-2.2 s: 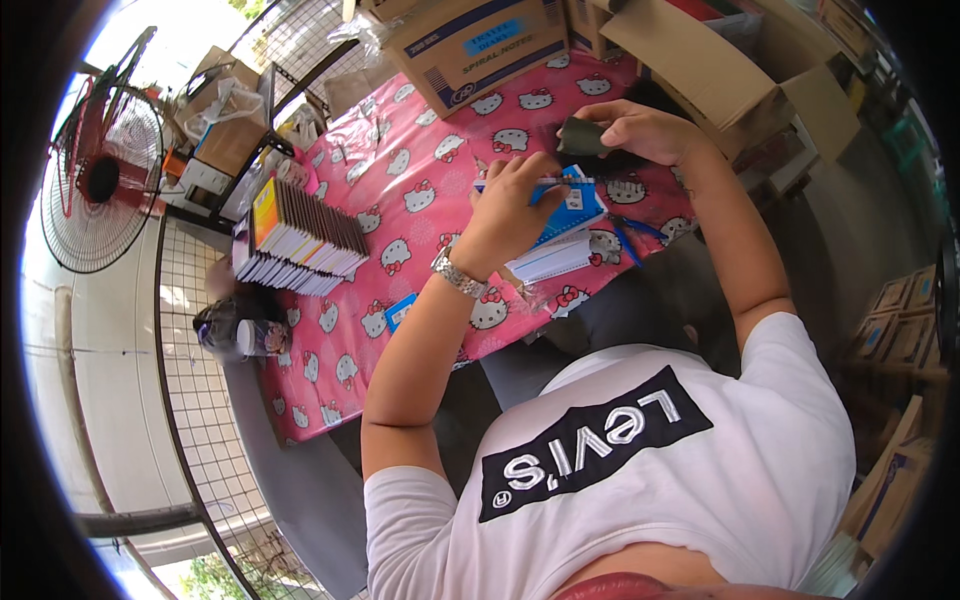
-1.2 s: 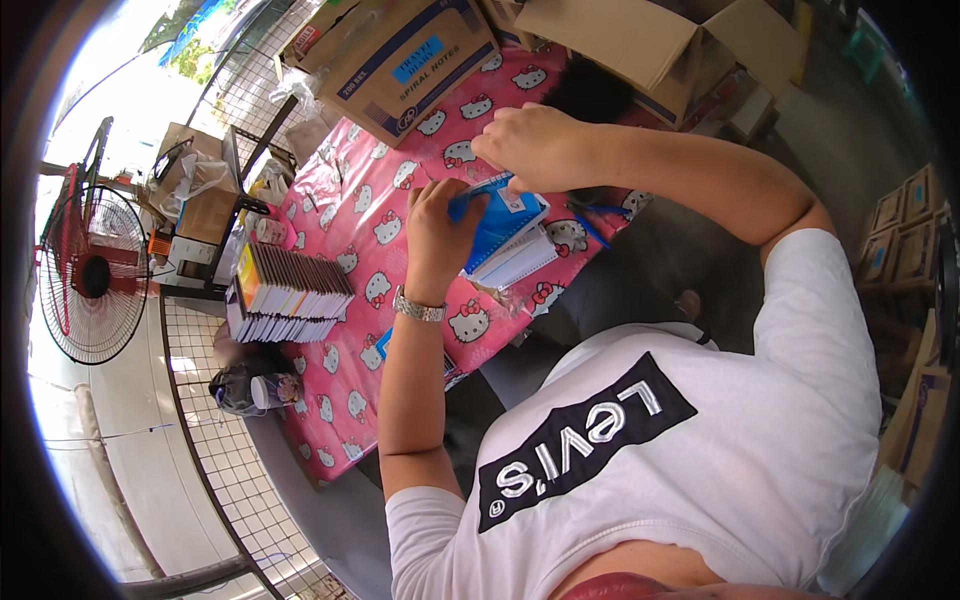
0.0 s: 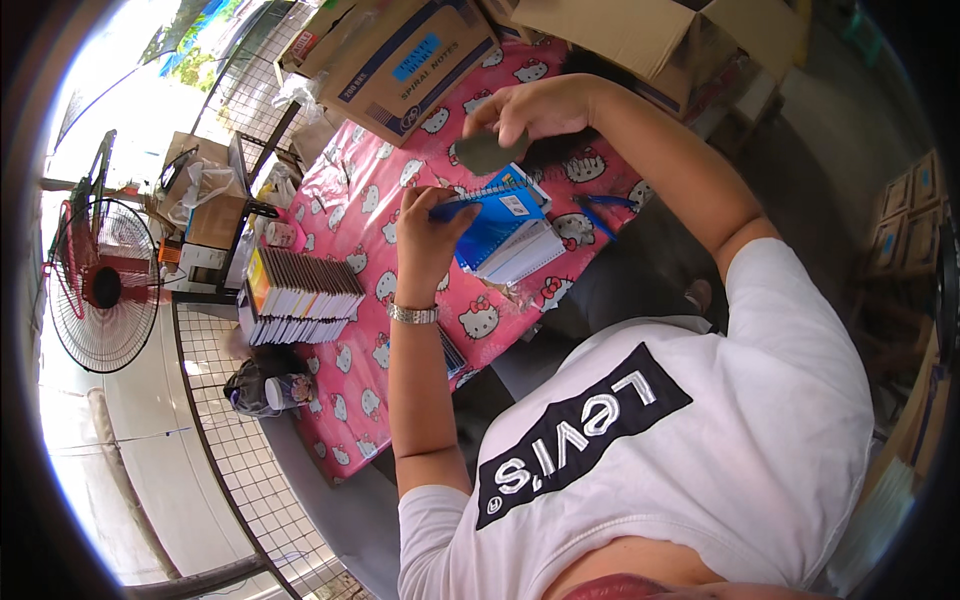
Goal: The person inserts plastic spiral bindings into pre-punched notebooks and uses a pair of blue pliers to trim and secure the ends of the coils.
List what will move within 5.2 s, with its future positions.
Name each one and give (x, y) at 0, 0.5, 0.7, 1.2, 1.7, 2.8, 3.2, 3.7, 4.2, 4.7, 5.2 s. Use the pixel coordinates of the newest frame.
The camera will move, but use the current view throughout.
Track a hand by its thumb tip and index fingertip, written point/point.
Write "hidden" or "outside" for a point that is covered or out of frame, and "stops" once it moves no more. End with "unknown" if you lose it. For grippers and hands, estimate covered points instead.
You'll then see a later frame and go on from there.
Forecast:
dark green rubber pad: (487, 150) (466, 171) (583, 122) (624, 145) stops
blue-handled pliers: (595, 208) (595, 208) (595, 208) (597, 183) (500, 245) (592, 213) stops
blue notebook: (487, 201) (484, 202) (486, 193) (475, 177) (441, 182) (417, 357) (448, 355) stops
blue notebook: hidden hidden (494, 217) (494, 217) (494, 217) (494, 217) (499, 197) (508, 191) (500, 198) (503, 202) (509, 201)
black spiral coil: (483, 192) (478, 187) (474, 175) (468, 160) (451, 170) (431, 349) hidden hidden hidden hidden hidden
black spiral coil: hidden hidden hidden hidden hidden hidden hidden (543, 170) (542, 179) (525, 171) (523, 181)
left hand: (474, 208)/(452, 196) (461, 205)/(448, 194) (453, 200)/(446, 191) (444, 202)/(443, 192) (428, 227)/(417, 207) (414, 357)/(393, 345) (517, 239)/(505, 209) (512, 231)/(504, 211) (484, 205)/(485, 183) (479, 200)/(483, 181) (495, 202)/(491, 191)
right hand: (503, 148)/(469, 158) (490, 160)/(472, 163) (579, 141)/(581, 123) (588, 211)/(589, 175) (504, 249)/(479, 199) (575, 96)/(576, 94) (539, 76)/(539, 73) (574, 167)/(550, 163) (556, 171)/(540, 163) (532, 164)/(518, 159) (539, 179)/(517, 169)

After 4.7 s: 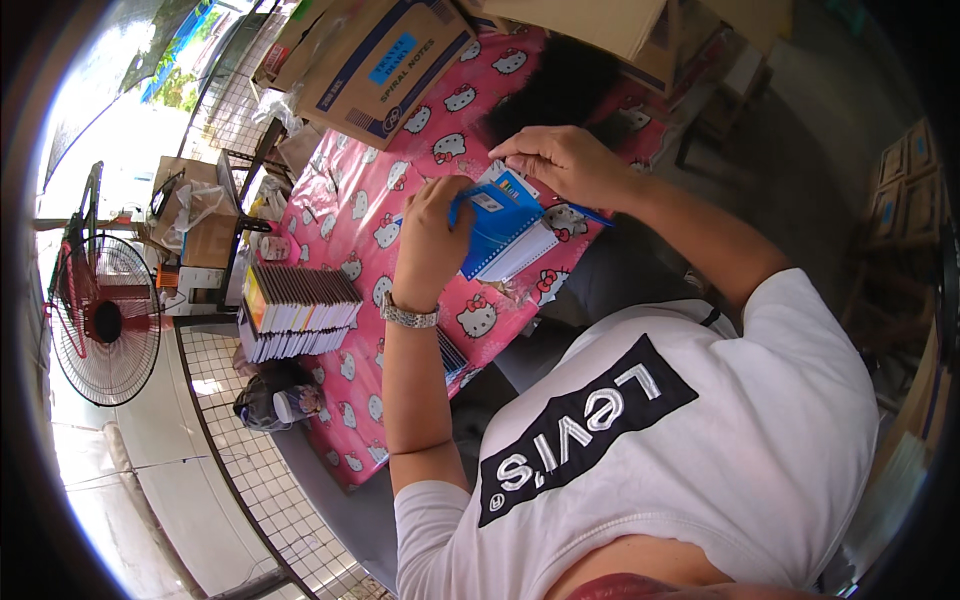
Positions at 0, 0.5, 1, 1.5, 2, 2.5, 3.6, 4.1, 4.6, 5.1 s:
dark green rubber pad: (612, 129) (612, 129) (612, 129) (512, 120) (480, 163) (453, 168) (612, 127) stops
blue-handled pliers: (590, 211) (590, 211) (590, 211) (590, 211) (590, 211) (590, 211) (581, 205) (469, 234) (542, 156) (584, 204)
blue notebook: (483, 206) (489, 204) (494, 196) (493, 196) (481, 204) (470, 204) (456, 184) (452, 180) (368, 302) (413, 363)
black spiral coil: (506, 169) (504, 180) (502, 190) (502, 201) (496, 195) (463, 187) (445, 165) (445, 166) (345, 308) (428, 354)
left hand: (462, 203)/(464, 184) (477, 204)/(473, 193) (489, 207)/(484, 188) (471, 212)/(461, 194) (472, 213)/(457, 197) (438, 217)/(428, 206) (425, 212)/(429, 208) (435, 221)/(429, 209) (375, 333)/(363, 327) (418, 390)/(408, 391)
right hand: (511, 162)/(497, 157) (520, 176)/(496, 168) (511, 184)/(488, 166) (537, 139)/(525, 123) (506, 171)/(470, 166) (479, 167)/(449, 165) (589, 218)/(585, 183) (493, 252)/(463, 207) (543, 185)/(530, 148) (557, 93)/(559, 86)

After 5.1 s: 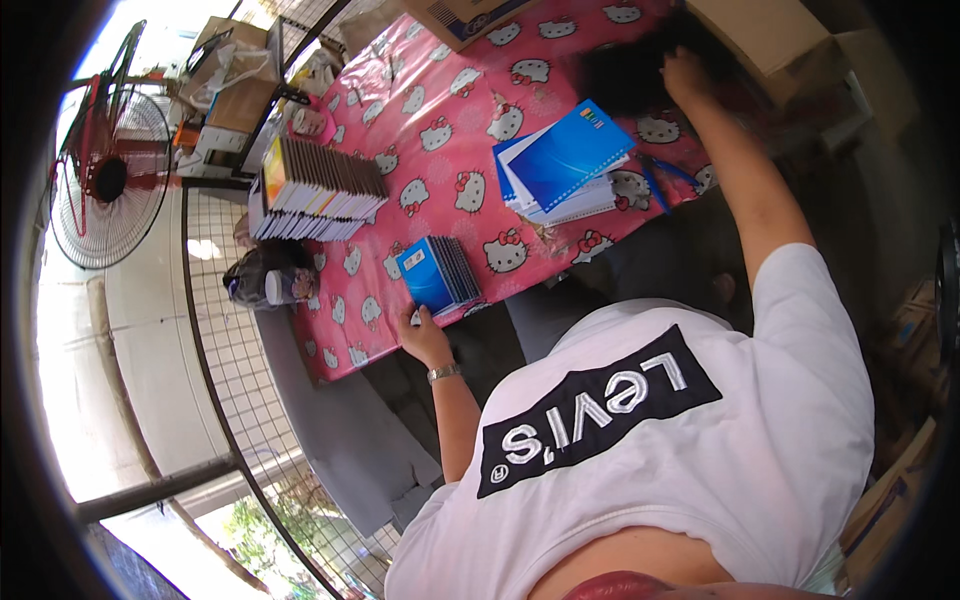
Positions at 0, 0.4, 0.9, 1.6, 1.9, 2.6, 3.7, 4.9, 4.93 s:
blue notebook: (569, 154) (573, 142) (572, 136) (574, 131) (571, 132) (571, 132) (559, 138) (571, 139) (570, 139)
black spiral coil: hidden hidden (637, 111) (627, 139) (635, 120) (612, 151) (615, 115) (596, 137) (593, 136)
left hand: (421, 305)/(409, 302) (587, 186)/(584, 154) (581, 173)/(583, 160) (586, 170)/(582, 152) (575, 160)/(576, 147) (577, 174)/(573, 148) (559, 132)/(564, 116) (574, 147)/(578, 122) (572, 148)/(576, 125)
right hand: (662, 63)/(666, 56) (661, 46)/(653, 36) (661, 107)/(645, 93) (640, 152)/(626, 144) (649, 130)/(633, 119) (629, 162)/(611, 140) (619, 117)/(604, 103) (609, 132)/(593, 109) (604, 132)/(588, 112)

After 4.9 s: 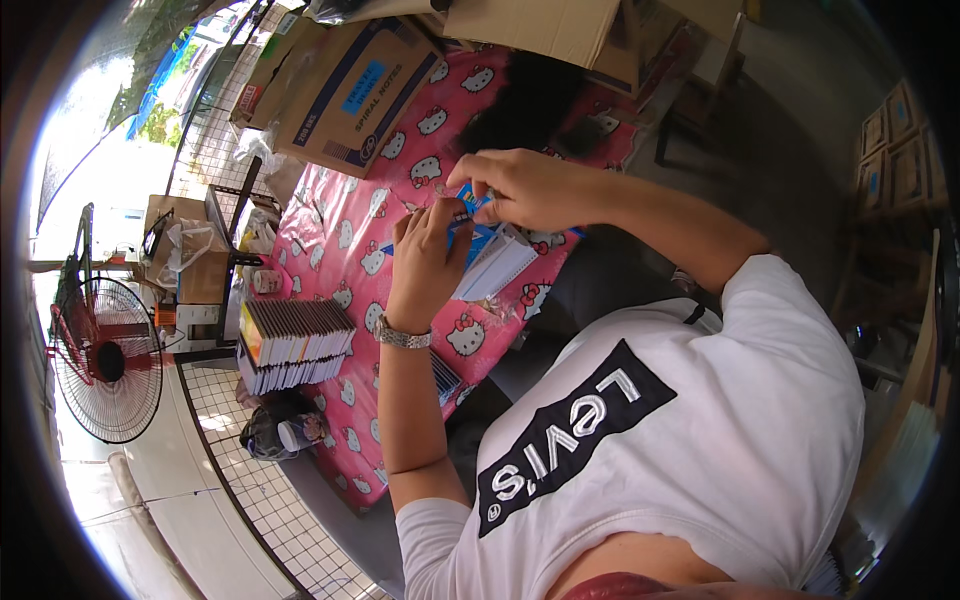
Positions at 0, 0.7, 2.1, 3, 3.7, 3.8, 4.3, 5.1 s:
dark green rubber pad: (581, 138) (469, 181) hidden hidden (469, 184) (463, 165) (434, 173) (508, 167)
black spiral coil: (474, 207) (471, 211) (456, 198) (452, 214) (457, 209) (454, 207) (443, 209) (437, 213)
left hand: (463, 225)/(457, 205) (455, 228)/(441, 214) (451, 214)/(436, 202) (449, 223)/(436, 210) (443, 231)/(420, 220) (441, 231)/(420, 219) (434, 233)/(418, 226) (436, 227)/(424, 226)
right hand: (479, 199)/(463, 189) (487, 191)/(463, 192) (471, 201)/(472, 176) (458, 212)/(466, 195) (489, 176)/(469, 180) (479, 183)/(462, 188) (461, 172)/(453, 166) (461, 214)/(452, 187)

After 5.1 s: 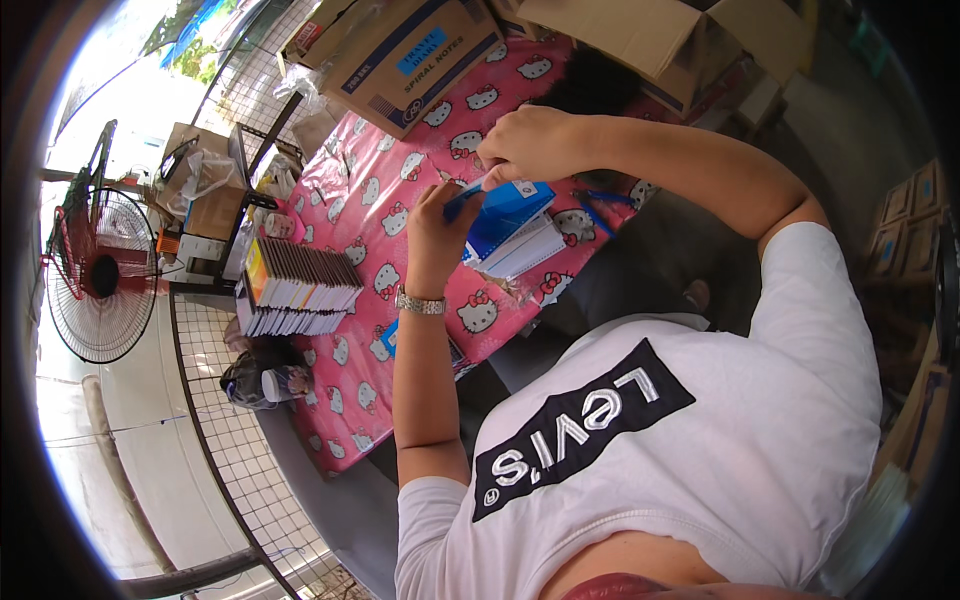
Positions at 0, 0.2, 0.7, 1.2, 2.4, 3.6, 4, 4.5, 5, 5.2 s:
dark green rubber pad: (552, 157) (565, 159) (591, 166) (498, 154) (627, 150) stops
blue notebook: (495, 199) (490, 203) (503, 192) (497, 197) (481, 182) (416, 360) (411, 348) (448, 358) stops
blue notebook: hidden hidden hidden hidden (503, 206) (503, 206) (503, 206) (503, 206) (513, 184) (512, 187)
black spiral coil: (480, 184) (478, 185) (496, 178) (496, 191) (470, 160) (428, 349) (425, 341) hidden hidden hidden
left hand: (476, 198)/(463, 196) (475, 199)/(461, 197) (478, 200)/(464, 191) (480, 209)/(462, 200) (448, 195)/(450, 194) (391, 317)/(386, 310) (421, 356)/(394, 338) (497, 241)/(490, 213) (513, 225)/(512, 207) (514, 226)/(510, 208)
right hand: (504, 190)/(500, 162) (496, 192)/(495, 168) (578, 167)/(591, 152) (499, 156)/(480, 168) (591, 203)/(592, 171) (577, 176)/(574, 156) (586, 102)/(587, 96) (537, 69)/(538, 67) (570, 172)/(556, 175) (568, 184)/(552, 188)

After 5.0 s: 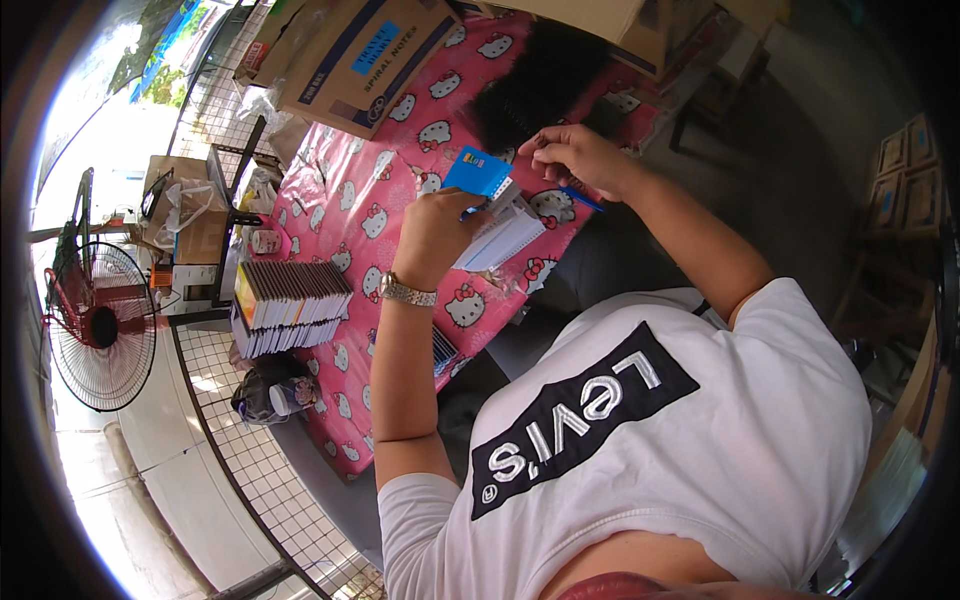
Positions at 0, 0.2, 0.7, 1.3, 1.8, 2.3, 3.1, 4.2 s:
dark green rubber pad: (603, 117) (603, 117) (603, 117) (603, 117) (603, 117) (603, 117) (474, 143) (427, 172)
blue notebook: (474, 177) (474, 181) (470, 182) (456, 204) (463, 202) (472, 192) (467, 199) (458, 199)
black spiral coil: (521, 154) (516, 168) (514, 159) (475, 164) (480, 167) (480, 184) (501, 182) (454, 178)
left hand: (485, 217)/(481, 198) (485, 217)/(480, 199) (475, 208)/(471, 192) (438, 186)/(439, 165) (450, 194)/(453, 177) (457, 195)/(459, 173) (463, 196)/(450, 186) (422, 205)/(414, 189)
right hand: (538, 153)/(525, 158) (537, 166)/(521, 172) (536, 159)/(519, 158) (472, 187)/(468, 161) (497, 165)/(476, 162) (473, 185)/(464, 165) (487, 149)/(457, 158) (443, 167)/(425, 167)

